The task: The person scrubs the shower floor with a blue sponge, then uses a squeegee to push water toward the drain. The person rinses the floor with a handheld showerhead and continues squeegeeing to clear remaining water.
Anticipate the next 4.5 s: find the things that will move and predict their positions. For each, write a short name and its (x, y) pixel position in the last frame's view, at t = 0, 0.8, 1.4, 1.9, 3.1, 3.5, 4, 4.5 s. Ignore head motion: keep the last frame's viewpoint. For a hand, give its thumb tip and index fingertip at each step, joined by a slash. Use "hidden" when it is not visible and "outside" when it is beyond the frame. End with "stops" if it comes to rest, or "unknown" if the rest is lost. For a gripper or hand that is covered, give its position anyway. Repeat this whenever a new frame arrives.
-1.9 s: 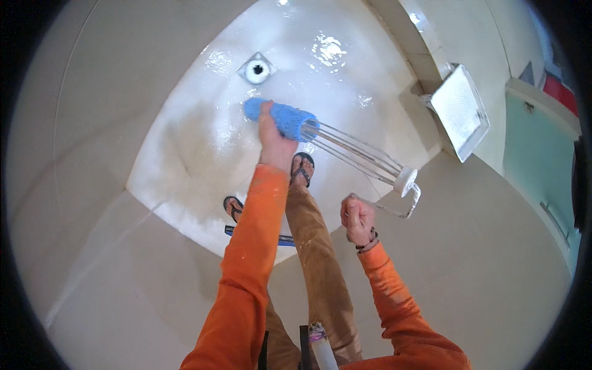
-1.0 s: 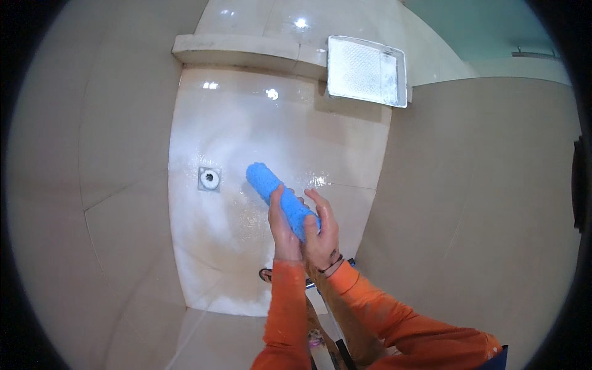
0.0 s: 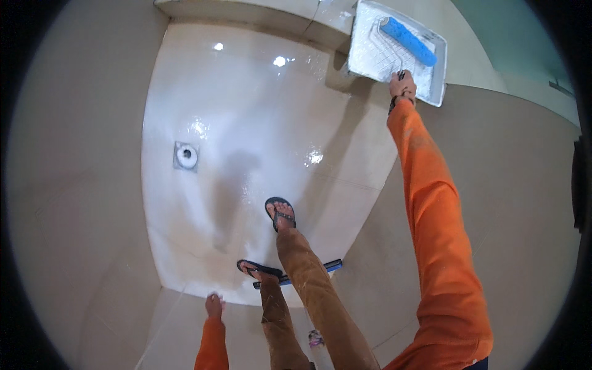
blue paint roller sleeve: (408, 42) (412, 40) (413, 44) (406, 37) hidden (371, 25) stops
metal paint roller frame with handle: (394, 57) (397, 68) (403, 75) (396, 69) (387, 64) (382, 73) stops
white paint tray: (398, 54) (402, 53) (401, 57) (395, 53) (376, 52) (370, 38) stops
left hand: (216, 294)/(217, 292) (249, 330)/(251, 330) (219, 360)/(223, 358) (216, 290)/(217, 288) (306, 318)/(305, 315) (323, 345)/(330, 344) outside outside
right hand: (391, 73)/(398, 76) (404, 86)/(401, 86) (416, 98)/(411, 99) (412, 88)/(409, 89) (408, 57)/(405, 61) (425, 138)/(422, 140) (447, 303)/(443, 292) (398, 359)/(397, 353)

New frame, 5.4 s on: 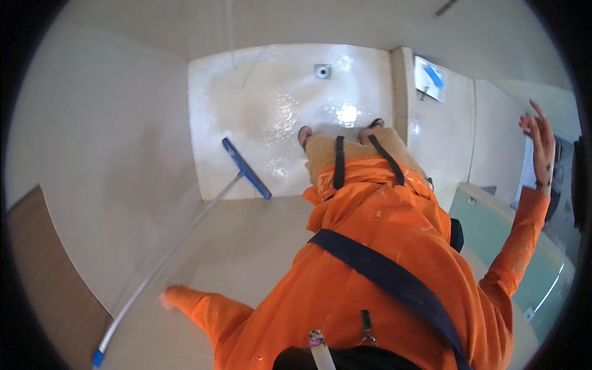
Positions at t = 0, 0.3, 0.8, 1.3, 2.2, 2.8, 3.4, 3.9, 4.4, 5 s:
long-handled blue floor squeegee: (174, 248) (165, 259) (158, 193) (394, 91) (441, 88) (438, 52) (407, 35) outside (447, 53) (327, 29)
left hand: (162, 290)/(170, 296) (136, 283)/(144, 277) (110, 187)/(132, 202) (529, 132)/(505, 140) (546, 116)/(540, 121) (547, 69)/(543, 73) unknown
right hand: (531, 122)/(530, 104) (469, 136)/(466, 123) (446, 131)/(441, 116) (374, 117)/(388, 92) (447, 146)/(449, 143) (446, 99)/(445, 97) (421, 63)/(421, 57) (438, 20)/(440, 11) unknown

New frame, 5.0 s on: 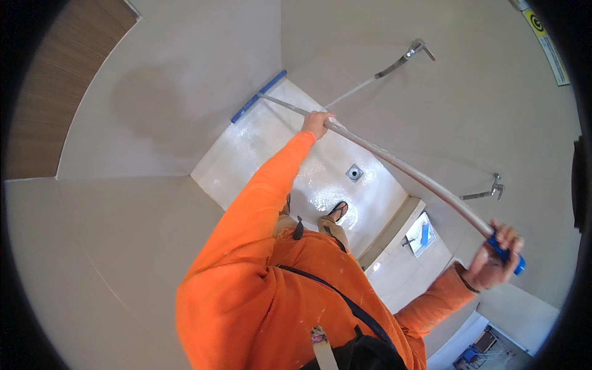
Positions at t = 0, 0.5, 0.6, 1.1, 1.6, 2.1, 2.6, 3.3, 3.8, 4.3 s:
long-handled blue floor squeegee: (384, 154) (393, 162) (396, 165) (439, 216) (418, 205) (362, 203) (431, 212) (411, 188) (447, 205) (429, 178)
left hand: (326, 127)/(335, 120) (347, 146)/(353, 139) (353, 151)/(359, 145) (416, 213)/(420, 210) (388, 199)/(396, 195) (312, 185)/(319, 180) (402, 208)/(409, 203) (366, 186)/(368, 180) (417, 204)/(424, 196) (373, 158)/(380, 153)
right hand: (516, 249)/(509, 251) (470, 203)/(465, 208) (476, 211)/(472, 216) (524, 274)/(518, 281) (505, 252)/(499, 259) (432, 251)/(435, 248) (536, 252)/(530, 252) (521, 193)/(518, 198) (550, 237)/(544, 239) (504, 229)/(500, 227)

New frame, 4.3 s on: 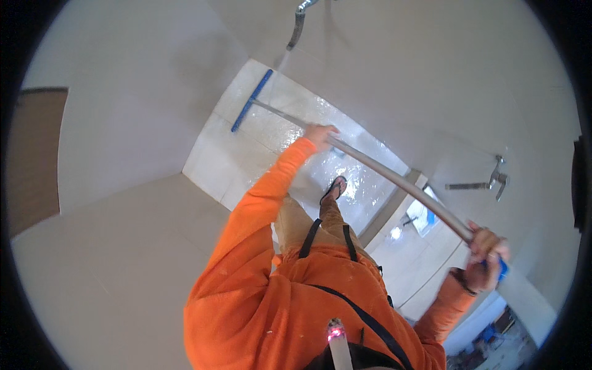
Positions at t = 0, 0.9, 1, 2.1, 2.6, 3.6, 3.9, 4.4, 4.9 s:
long-handled blue floor squeegee: (379, 168) (304, 235) (305, 237) (317, 363) outside (385, 304) (441, 326) (461, 281) (469, 206)
chrome tap lever: outside outside outside outside (353, 8) outside stops
left hand: (328, 142)/(336, 135) (288, 185)/(300, 186) (289, 188)/(302, 189) outside (340, 28)/(349, 14) outside unknown
right hand: (487, 266)/(481, 259) outside/(361, 368) outside (309, 334)/(337, 332) outside (360, 295)/(355, 296) (377, 292)/(379, 296) (410, 272)/(414, 273) (420, 203)/(423, 197)

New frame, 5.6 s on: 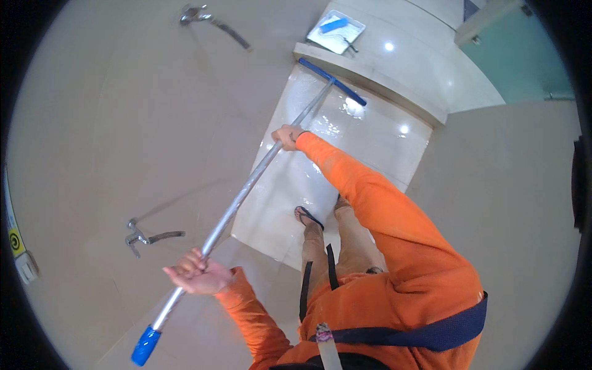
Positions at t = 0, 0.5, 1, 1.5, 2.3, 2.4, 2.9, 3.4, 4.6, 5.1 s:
long-handled blue floor squeegee: (250, 185) (261, 234) (270, 267) (265, 243) (198, 224) (199, 237) (243, 227) (230, 149) (253, 217) (258, 185)
left hand: (175, 284)/(203, 290) (212, 312)/(230, 315) (223, 347)/(239, 348) (201, 273)/(216, 282) (89, 293)/(108, 306) (97, 309)/(115, 318) (153, 270)/(168, 283) (120, 278)/(126, 250) (245, 221)/(246, 221) (266, 180)/(268, 177)
right hand: (289, 151)/(283, 147) (288, 185)/(279, 185) (290, 226)/(284, 222) (328, 213)/(325, 206) (241, 189)/(235, 183) (244, 196)/(238, 189) (297, 195)/(293, 189) (243, 173)/(230, 155) (217, 269)/(212, 257) (197, 47)/(257, 77)

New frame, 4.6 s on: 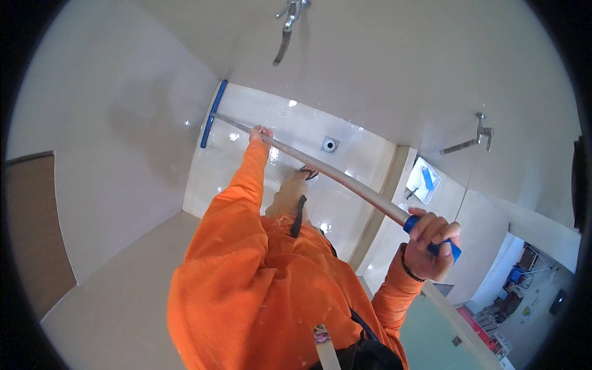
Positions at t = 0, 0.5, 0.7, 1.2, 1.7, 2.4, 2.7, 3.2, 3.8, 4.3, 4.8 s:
long-handled blue floor squeegee: (328, 171) (356, 171) (376, 187) (426, 215) (450, 228) (336, 241) (337, 242) (449, 219) (441, 203) (427, 163) (450, 171)
left hand: (260, 126)/(262, 128) (310, 147)/(314, 149) (326, 160)/(330, 163) (386, 182)/(389, 186) (431, 202)/(427, 205) (282, 206)/(284, 203) (289, 209)/(286, 209) (378, 190)/(380, 191) (380, 192)/(369, 196) (365, 190)/(370, 189) (372, 141)/(372, 142)
right hand: (445, 247)/(444, 236) (514, 256)/(501, 265) (515, 264)/(504, 273) (525, 285)/(518, 290) (545, 308)/(536, 313) (441, 275)/(436, 275) (422, 284)/(419, 286) (568, 250)/(563, 252) (565, 198)/(562, 194) unknown

